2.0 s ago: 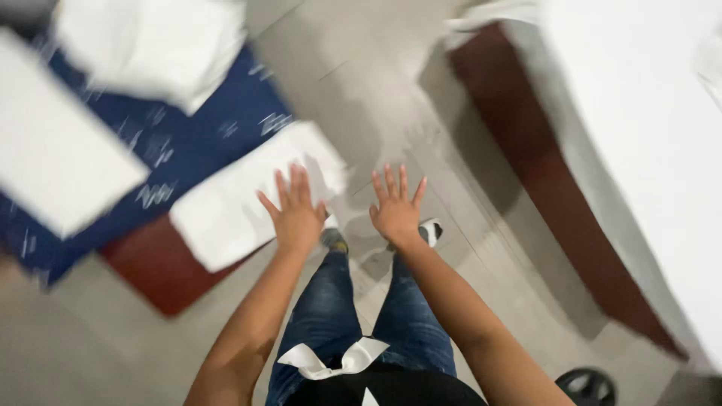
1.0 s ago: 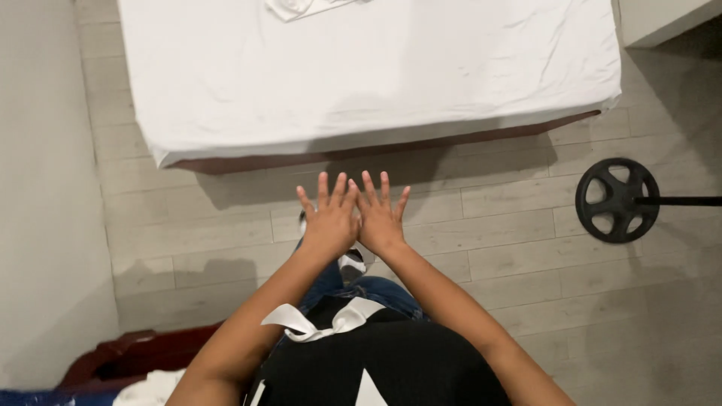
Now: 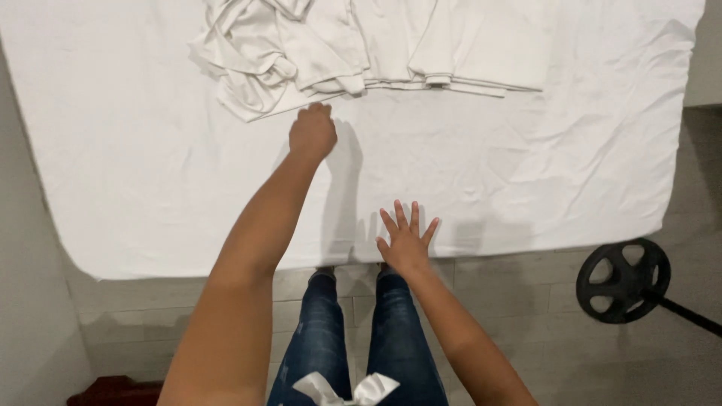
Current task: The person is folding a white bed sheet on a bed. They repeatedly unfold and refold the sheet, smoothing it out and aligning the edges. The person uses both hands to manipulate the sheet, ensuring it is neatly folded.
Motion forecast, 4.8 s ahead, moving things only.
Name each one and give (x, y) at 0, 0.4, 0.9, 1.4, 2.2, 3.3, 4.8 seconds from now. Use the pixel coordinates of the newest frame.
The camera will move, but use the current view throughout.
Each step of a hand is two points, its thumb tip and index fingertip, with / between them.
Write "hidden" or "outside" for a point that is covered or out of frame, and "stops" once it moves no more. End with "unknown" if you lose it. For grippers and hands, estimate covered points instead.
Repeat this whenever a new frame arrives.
white bed sheet: (367, 47) (339, 28) (352, 25) (389, 27) (382, 307) (356, 217) outside
left hand: (329, 125)/(328, 111) (300, 61)/(302, 56) (310, 61)/(309, 57) (430, 226)/(430, 225) (22, 200)/(31, 178) (354, 198)/(354, 187) outside
right hand: (379, 242)/(384, 212) (395, 225)/(402, 200) (395, 214)/(401, 190) (428, 212)/(425, 208) (646, 175)/(647, 169) (403, 257)/(403, 239) outside

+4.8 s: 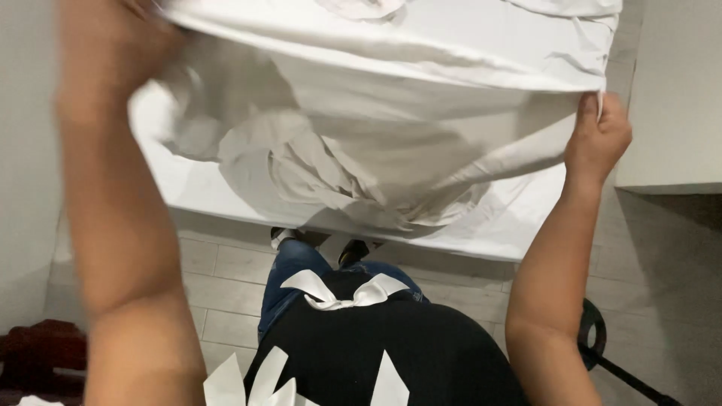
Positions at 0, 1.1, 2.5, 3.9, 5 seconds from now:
white bed sheet: (367, 118) (376, 142) (383, 134) (385, 142) (374, 152)
left hand: (183, 21)/(158, 8) (309, 82)/(311, 91) (359, 133)/(363, 147) (337, 122)/(351, 110) (328, 113)/(338, 110)
right hand: (591, 88)/(580, 109) (499, 135)/(487, 146) (427, 137)/(404, 133) (385, 141)/(389, 125) (433, 149)/(466, 118)

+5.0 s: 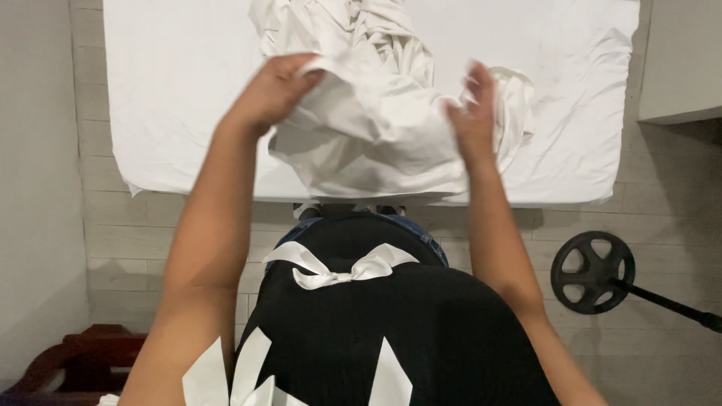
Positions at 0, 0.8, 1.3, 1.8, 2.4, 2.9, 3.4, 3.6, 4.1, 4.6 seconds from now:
white bed sheet: (378, 113) (364, 103) (383, 108) (391, 103) (374, 122) (383, 145) (389, 118) (380, 114) (359, 88) (394, 90)
left hand: (323, 74)/(334, 70) (336, 122)/(308, 50) (327, 49)/(313, 30) (138, 60)/(113, 47) (384, 139)/(375, 100) (292, 132)/(287, 129) (240, 100)/(228, 101) (303, 173)/(290, 163) (381, 162)/(392, 150) (333, 167)/(327, 158)
right hand: (443, 104)/(477, 63) (390, 122)/(388, 111) (449, 127)/(450, 100) (642, 158)/(657, 147) (405, 144)/(432, 132) (542, 158)/(536, 155) unknown

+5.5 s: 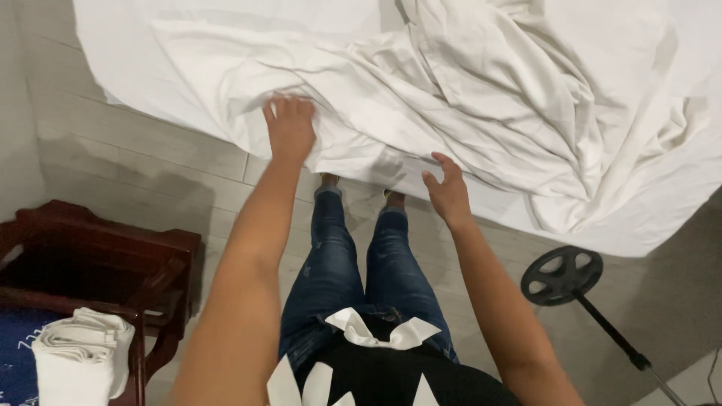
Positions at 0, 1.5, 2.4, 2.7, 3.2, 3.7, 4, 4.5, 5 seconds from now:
white bed sheet: (463, 101) (502, 109) (564, 348) outside outside (568, 402) (558, 362) (565, 368) (573, 365)
left hand: (304, 121)/(310, 115) (348, 153)/(348, 137) (396, 346)/(374, 334) outside outside (513, 397)/(502, 380) (391, 343)/(379, 337) (518, 381)/(535, 358) (506, 379)/(489, 357)
right hand: (424, 173)/(435, 153) (396, 191)/(396, 169) outside outside outside (532, 399)/(530, 378) (572, 358)/(566, 339) (531, 376)/(522, 354) (530, 373)/(528, 362)

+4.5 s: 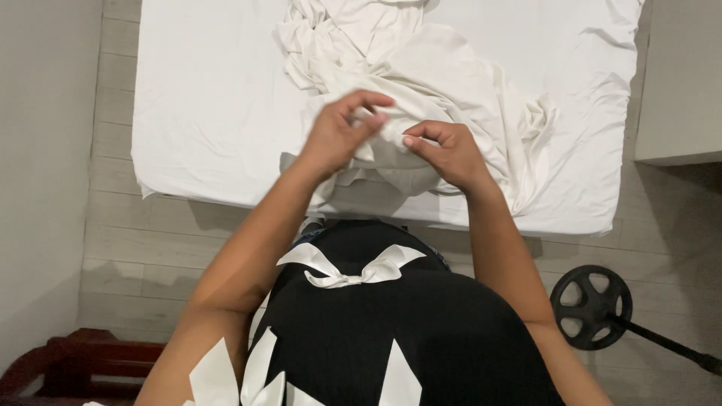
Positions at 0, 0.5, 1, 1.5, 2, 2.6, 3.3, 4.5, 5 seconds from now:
white bed sheet: (406, 107) (409, 105) (389, 112) (416, 106) (401, 113) (409, 104) (392, 110) (428, 103) (419, 98)
left hand: (379, 114)/(383, 102) (386, 133)/(379, 137) (234, 52)/(241, 67) (396, 137)/(393, 144) (298, 78)/(290, 98) (383, 131)/(383, 114) (241, 64)/(230, 83) (357, 66)/(335, 81) (359, 78)/(338, 96)
right hand: (409, 140)/(406, 141) (404, 135)/(413, 145) (455, 131)/(459, 137) (397, 139)/(397, 141) (446, 136)/(456, 146) (402, 137)/(398, 137) (458, 137)/(463, 140) unknown

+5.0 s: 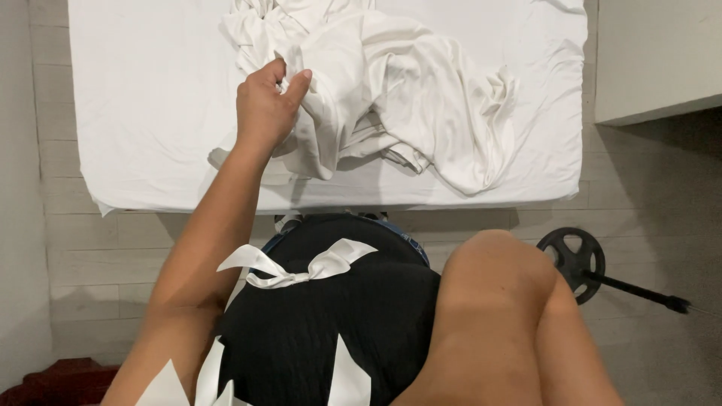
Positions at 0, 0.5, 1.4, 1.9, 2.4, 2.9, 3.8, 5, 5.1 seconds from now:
white bed sheet: (372, 90) (369, 91) (355, 86) (325, 95) (342, 96) (352, 98) (364, 92) (371, 70) (374, 72)
left hand: (307, 76)/(289, 96) (308, 75)/(288, 93) (299, 123)/(282, 124) (104, 68)/(95, 89) (235, 77)/(220, 66) (283, 112)/(274, 122) (333, 123)/(320, 116) (335, 139)/(320, 132) (328, 141)/(310, 135)

